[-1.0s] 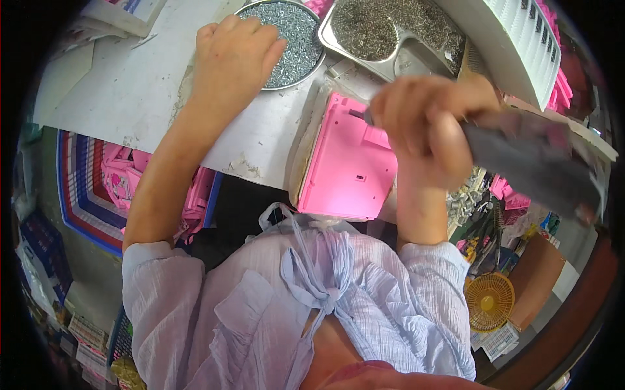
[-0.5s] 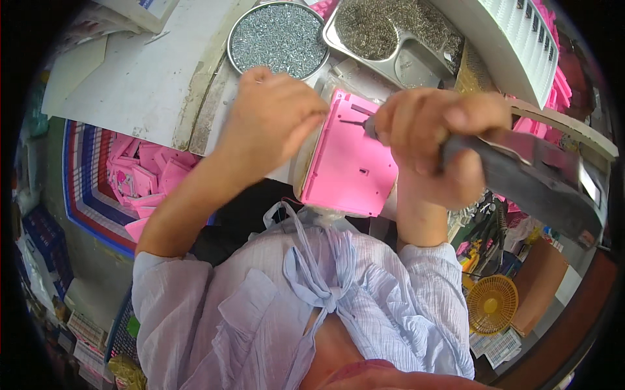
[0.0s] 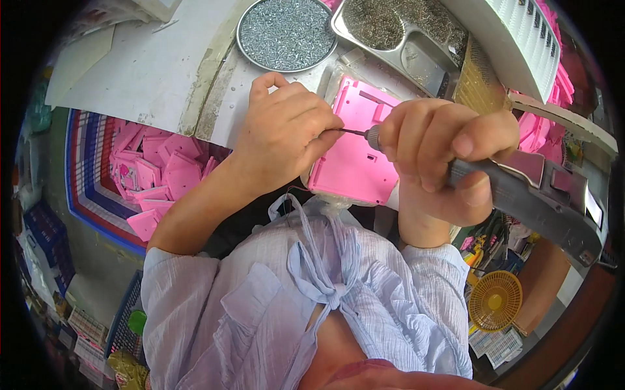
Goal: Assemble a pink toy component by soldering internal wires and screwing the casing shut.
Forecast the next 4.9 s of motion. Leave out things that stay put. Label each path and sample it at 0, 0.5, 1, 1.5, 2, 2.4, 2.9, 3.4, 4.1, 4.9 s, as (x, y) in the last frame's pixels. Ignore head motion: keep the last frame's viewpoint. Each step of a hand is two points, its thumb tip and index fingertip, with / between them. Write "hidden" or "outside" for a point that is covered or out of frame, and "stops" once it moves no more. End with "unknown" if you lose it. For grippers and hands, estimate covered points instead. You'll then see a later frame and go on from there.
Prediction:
gray electric screwdriver: (503, 190) (463, 207) (423, 233) (455, 242) (390, 280) (521, 227) (510, 214) (509, 207) (493, 237) (544, 207)
pink plastic toy casing: (359, 143) (359, 143) (359, 143) (359, 143) (365, 142) (369, 145) (366, 145) (366, 145) (365, 146) (133, 187)
left hand: (336, 137)/(330, 130) (285, 44)/(279, 43) (309, 106)/(305, 96) (314, 178)/(328, 160) (313, 190)/(342, 159) (362, 171)/(386, 150) (354, 169)/(378, 146) (357, 170)/(376, 148) (357, 168)/(377, 148) (128, 199)/(131, 208)
right hand: (478, 196)/(460, 138) (400, 202)/(395, 160) (330, 191)/(347, 177) (398, 253)/(401, 207) (310, 236)/(323, 226) (497, 195)/(505, 175) (474, 181)/(473, 164) (468, 165)/(471, 144) (460, 211)/(461, 187) (530, 190)/(531, 167)

